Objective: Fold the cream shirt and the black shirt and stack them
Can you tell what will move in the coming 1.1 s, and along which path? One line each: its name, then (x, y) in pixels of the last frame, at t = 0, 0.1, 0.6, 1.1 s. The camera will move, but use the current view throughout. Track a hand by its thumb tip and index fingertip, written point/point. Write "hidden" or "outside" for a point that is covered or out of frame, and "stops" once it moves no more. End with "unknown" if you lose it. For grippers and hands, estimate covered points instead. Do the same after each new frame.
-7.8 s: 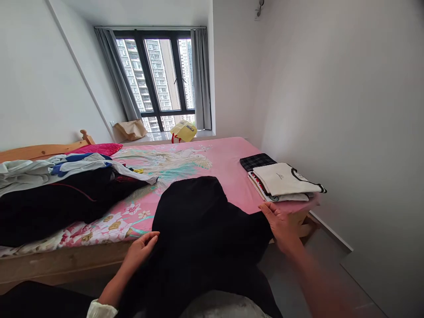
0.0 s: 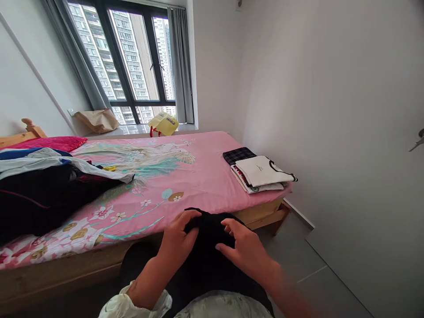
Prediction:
left hand: (191, 230)/(199, 217) (191, 224)/(200, 212) (195, 224)/(207, 212) (202, 231)/(211, 220)
right hand: (224, 240)/(225, 227) (224, 240)/(221, 233) (230, 228)/(225, 236) (227, 226)/(221, 228)

